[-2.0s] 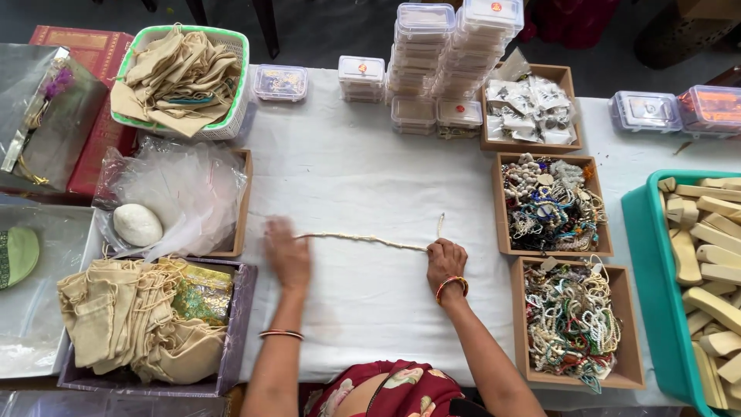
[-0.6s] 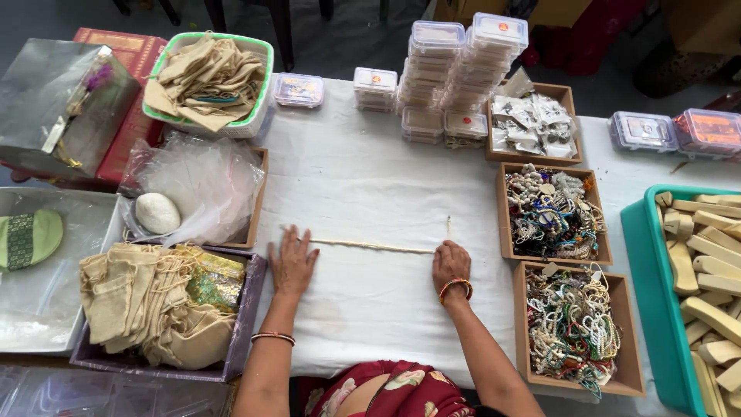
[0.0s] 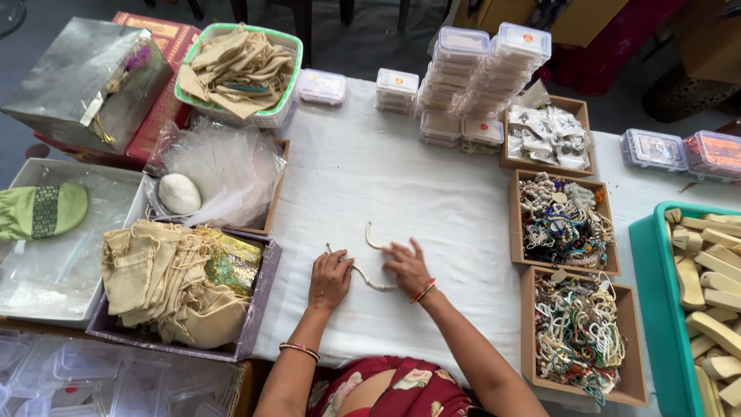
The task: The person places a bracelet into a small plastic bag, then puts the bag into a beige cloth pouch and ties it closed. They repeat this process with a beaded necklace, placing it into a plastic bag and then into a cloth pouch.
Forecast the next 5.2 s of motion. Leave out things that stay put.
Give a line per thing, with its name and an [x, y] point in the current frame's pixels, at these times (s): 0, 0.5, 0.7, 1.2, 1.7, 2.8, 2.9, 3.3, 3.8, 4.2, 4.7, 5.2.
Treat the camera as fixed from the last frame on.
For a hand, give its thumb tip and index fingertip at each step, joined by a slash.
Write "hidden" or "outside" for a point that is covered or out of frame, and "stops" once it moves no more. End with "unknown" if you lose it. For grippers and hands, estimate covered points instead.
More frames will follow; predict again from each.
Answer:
cream beaded necklace: [373, 281] [386, 266] [392, 256] [379, 258] [388, 257] [391, 268] [389, 274] [387, 289] [367, 268] [381, 243] [382, 262] [380, 267]
left hand: [351, 267]/[351, 258] [374, 265]/[374, 239] [363, 261]/[362, 242] [360, 266]/[355, 243] [359, 269]/[348, 241] [375, 272]/[375, 274] [374, 257]/[383, 261] [376, 267]/[376, 282] [368, 251]/[369, 247] [375, 239]/[386, 242] [376, 250]/[385, 260] [373, 250]/[376, 262]
right hand: [393, 267]/[385, 272] [402, 285]/[403, 280] [425, 261]/[425, 257] [392, 267]/[401, 238] [423, 253]/[427, 245] [404, 252]/[399, 249] [398, 258]/[394, 254] [380, 276]/[383, 266] [366, 282]/[369, 278] [391, 251]/[384, 257] [388, 243]/[391, 245] [383, 267]/[381, 265]

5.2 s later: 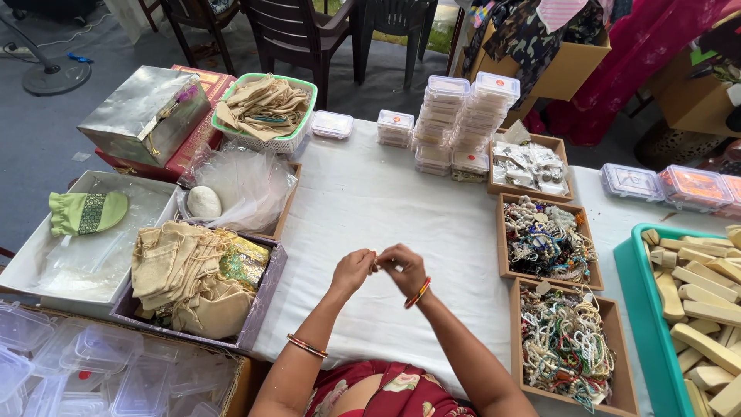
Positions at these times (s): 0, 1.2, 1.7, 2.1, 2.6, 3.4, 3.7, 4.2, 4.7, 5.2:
cream beaded necklace: [377, 264] [377, 265] [383, 269] [380, 271] [377, 272] [368, 268] [368, 269] [368, 269] [384, 278] [384, 281]
left hand: [372, 249]/[375, 263] [375, 254]/[381, 264] [380, 258]/[380, 268] [374, 256]/[378, 266] [374, 257]/[370, 257] [366, 256]/[367, 256] [365, 262]/[365, 257] [366, 268]/[362, 254] [237, 202]/[221, 200] [225, 196]/[219, 186]

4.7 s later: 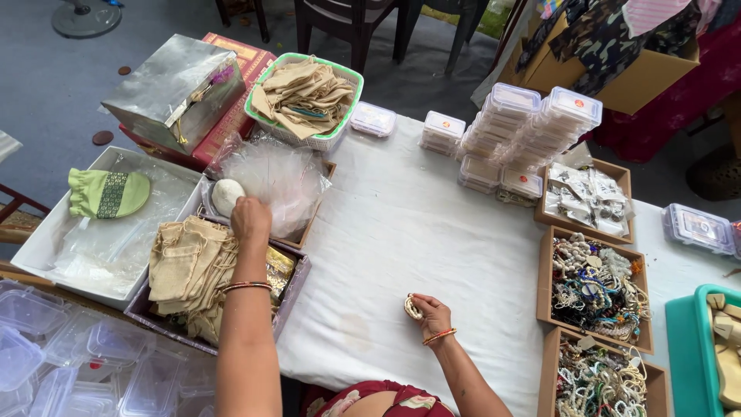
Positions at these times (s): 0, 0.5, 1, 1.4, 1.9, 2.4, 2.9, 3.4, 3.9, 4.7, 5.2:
cream beaded necklace: [412, 306] [412, 309] [413, 308] [411, 312] [410, 307] [411, 315] [414, 319] [411, 311] [401, 321] [401, 313] [402, 311]
small clear plastic bag: hidden hidden [362, 233] [386, 287] [398, 299] [401, 304] [404, 312] [403, 307] [400, 321] [400, 312] [402, 311]
left hand: [267, 206]/[251, 202] [256, 200]/[251, 187] [362, 235]/[359, 213] [379, 281]/[364, 269] [401, 301]/[402, 278] [408, 301]/[395, 267] [418, 345]/[418, 285] [415, 318]/[405, 292] [416, 323]/[404, 300] [420, 321]/[414, 282] [413, 312]/[408, 270]
right hand: [414, 298]/[414, 294] [415, 300]/[412, 296] [415, 298]/[414, 296] [414, 301]/[413, 298] [410, 296]/[410, 292] [413, 296]/[410, 296] [413, 303]/[411, 303] [416, 296]/[409, 292] [398, 310]/[405, 318] [404, 307]/[404, 307] [402, 308]/[401, 300]

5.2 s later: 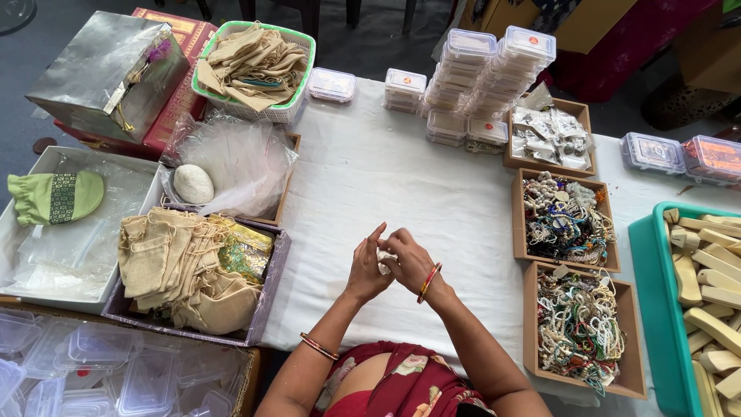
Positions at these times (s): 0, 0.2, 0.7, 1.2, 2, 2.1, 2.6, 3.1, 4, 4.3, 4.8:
cream beaded necklace: [384, 265] [386, 264] [375, 225] [417, 236] [417, 236] [417, 236] [417, 236] [431, 257] [377, 256] hidden hidden
small clear plastic bag: [384, 265] [386, 264] [375, 225] [416, 237] [416, 237] [416, 237] [416, 237] [431, 257] [375, 259] hidden hidden
beige cloth drawstring pouch: [227, 309] [227, 309] [227, 309] [227, 309] [227, 309] [232, 308] [327, 256] [338, 228] [353, 235] stops
left hand: [394, 264]/[385, 224] [394, 265]/[386, 222] [374, 270]/[397, 233] [382, 272]/[380, 253] [180, 253]/[173, 255] [240, 279]/[225, 269] [315, 241]/[304, 242] [366, 262]/[357, 246] [367, 265]/[372, 248] [359, 266]/[368, 248] [356, 266]/[357, 244]
right hand: [383, 260]/[382, 253] [388, 253]/[388, 247] [436, 242]/[437, 232] [398, 252]/[385, 238] [411, 268]/[416, 253] [411, 268]/[415, 253] [413, 271]/[417, 258] [421, 274]/[432, 264] [383, 273]/[375, 266] [375, 281]/[365, 262] [366, 274]/[362, 258]

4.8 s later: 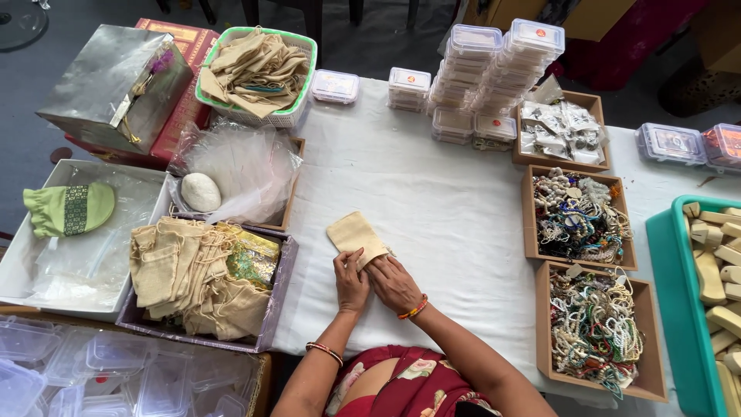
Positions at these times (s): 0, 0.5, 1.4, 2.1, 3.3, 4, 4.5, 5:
beige cloth drawstring pouch: [357, 239] [354, 238] [377, 243] [373, 247] stops
left hand: [360, 271]/[360, 249] [357, 271]/[358, 252] [362, 275]/[362, 254] [369, 266]/[346, 252] [375, 280]/[353, 256] [370, 265]/[372, 256] [369, 272]/[375, 269] [370, 274]/[374, 265]
right hand: [370, 279]/[365, 262] [370, 283]/[363, 264] [388, 263]/[389, 263] [376, 271]/[377, 266] [404, 268]/[402, 253] [387, 264]/[386, 261] [404, 266]/[397, 260] [396, 276]/[385, 263]

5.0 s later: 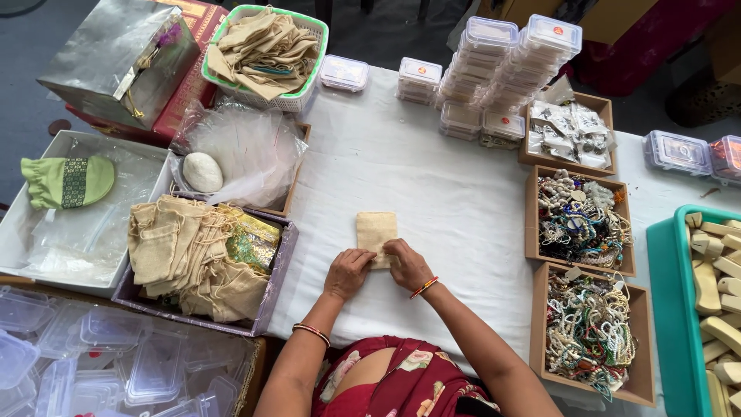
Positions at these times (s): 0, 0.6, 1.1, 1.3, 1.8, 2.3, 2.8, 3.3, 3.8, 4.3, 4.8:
beige cloth drawstring pouch: [376, 237] [376, 237] [378, 235] [376, 236] [388, 239] [388, 224] [388, 265] [387, 263] [392, 273] [392, 273] [399, 268]
left hand: [369, 262]/[373, 253] [376, 269]/[374, 256] [372, 266]/[374, 256] [369, 273]/[372, 257] [380, 235]/[380, 226] [378, 243]/[381, 237] [375, 263]/[378, 257] [374, 259]/[375, 248] [392, 263]/[384, 258] [392, 262]/[383, 265] [394, 252]/[388, 242]
right hand: [394, 265]/[384, 251] [396, 256]/[394, 249] [388, 258]/[386, 254] [396, 265]/[385, 254] [410, 231]/[403, 222] [409, 245]/[403, 240] [400, 261]/[396, 257] [397, 256]/[396, 248] [400, 264]/[402, 260] [397, 257]/[401, 260] [408, 249]/[404, 244]

